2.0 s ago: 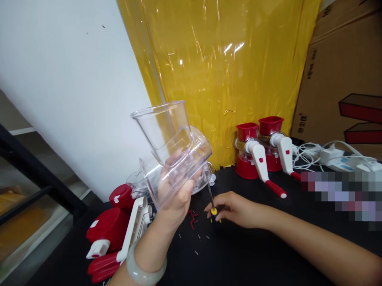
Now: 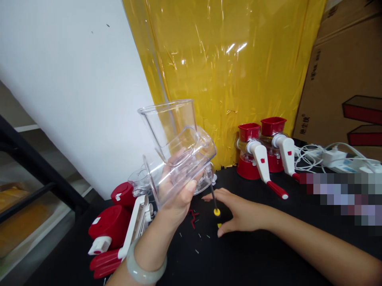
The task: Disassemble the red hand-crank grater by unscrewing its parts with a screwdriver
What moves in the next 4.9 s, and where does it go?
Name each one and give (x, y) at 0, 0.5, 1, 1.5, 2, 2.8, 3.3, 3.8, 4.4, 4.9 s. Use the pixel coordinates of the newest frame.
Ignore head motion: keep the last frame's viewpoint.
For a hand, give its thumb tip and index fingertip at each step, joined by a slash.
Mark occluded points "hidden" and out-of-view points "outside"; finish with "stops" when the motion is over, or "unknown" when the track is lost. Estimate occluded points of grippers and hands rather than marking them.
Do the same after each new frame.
clear plastic grater housing: (178, 155) (178, 156) (178, 156) (178, 156) (162, 153) (138, 161) (139, 160) (118, 151) (110, 148) (169, 144)
black and yellow screwdriver: (216, 210) (217, 210) (217, 211) (217, 210) (211, 208) (216, 224) (218, 218) (214, 214) (210, 213) (211, 200)
left hand: (196, 179)/(183, 155) (196, 178)/(183, 154) (196, 179)/(183, 155) (196, 178)/(184, 155) (172, 158)/(175, 152) (127, 153)/(150, 145) (120, 159)/(145, 146) (114, 157)/(138, 141) (122, 161)/(140, 146) (186, 159)/(176, 147)
right hand: (219, 236)/(204, 203) (218, 232)/(203, 204) (219, 229)/(204, 207) (218, 234)/(208, 212) (214, 231)/(214, 222) (226, 243)/(217, 245) (228, 225)/(218, 241) (221, 232)/(216, 236) (213, 228)/(211, 232) (211, 211)/(218, 214)

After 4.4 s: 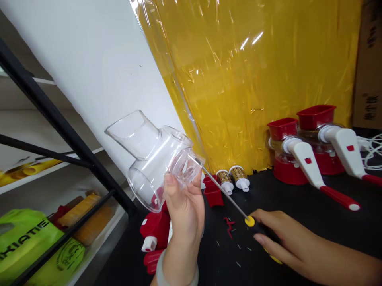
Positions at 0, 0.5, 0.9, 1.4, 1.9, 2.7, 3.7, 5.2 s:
clear plastic grater housing: (156, 160) (199, 152) (212, 149) (214, 152) stops
black and yellow screwdriver: (248, 219) (247, 206) (251, 204) stops
left hand: (165, 170)/(176, 156) (216, 164)/(205, 153) (230, 163)/(216, 151) (233, 169)/(216, 155) (233, 171)/(215, 156) (234, 174)/(218, 158) (235, 176)/(221, 155) (236, 176)/(218, 152)
right hand: (255, 236)/(253, 240) (249, 218)/(258, 221) (249, 215)/(258, 217) (251, 219)/(253, 216) (256, 224)/(246, 210) (257, 232)/(242, 197) (254, 219)/(243, 199) (255, 217)/(241, 194)

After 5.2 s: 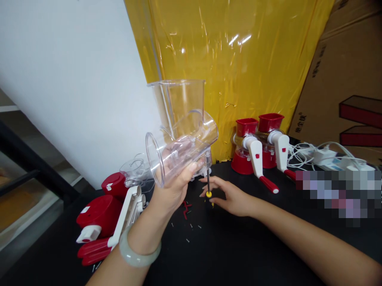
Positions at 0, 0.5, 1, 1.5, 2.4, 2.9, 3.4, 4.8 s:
clear plastic grater housing: (181, 137) (182, 137) (182, 137) (178, 135) (180, 137) (181, 137) (180, 137) (188, 174)
black and yellow screwdriver: (209, 193) (208, 192) (208, 192) (208, 195) (210, 196) (210, 196) (210, 196) (221, 181)
left hand: (198, 163)/(185, 136) (199, 163)/(185, 136) (198, 163)/(187, 139) (196, 162)/(185, 140) (196, 163)/(184, 142) (196, 163)/(185, 142) (195, 162)/(183, 142) (194, 189)/(176, 176)
right hand: (209, 202)/(201, 182) (210, 201)/(201, 185) (208, 207)/(199, 188) (207, 212)/(207, 205) (210, 214)/(201, 193) (209, 215)/(203, 192) (209, 217)/(201, 193) (220, 178)/(215, 163)

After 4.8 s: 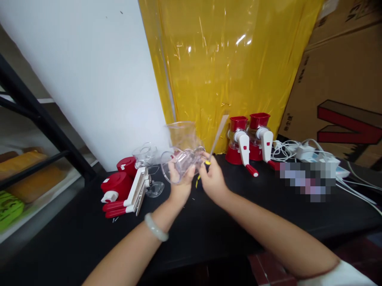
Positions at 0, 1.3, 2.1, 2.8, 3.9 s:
clear plastic grater housing: (183, 154) (173, 163) (146, 130) (137, 131) (142, 133)
left hand: (186, 163)/(174, 156) (182, 170)/(172, 167) (147, 130)/(152, 128) (150, 133)/(148, 127) (163, 138)/(150, 126)
right hand: (206, 159)/(205, 149) (201, 166)/(201, 161) (207, 168)/(203, 159) (211, 174)/(203, 160) (215, 170)/(211, 170)

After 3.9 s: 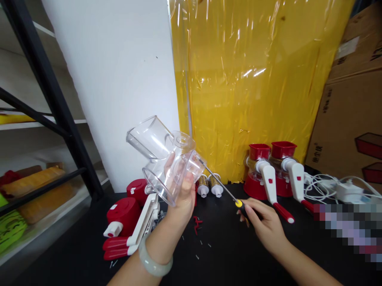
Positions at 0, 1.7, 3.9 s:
clear plastic grater housing: (168, 161) (154, 191) (158, 175)
black and yellow screwdriver: (238, 203) (246, 191) (250, 183)
left hand: (191, 170)/(175, 153) (197, 199)/(171, 164) (175, 177)/(182, 172)
right hand: (244, 208)/(236, 207) (269, 185)/(256, 190) (281, 194)/(278, 184)

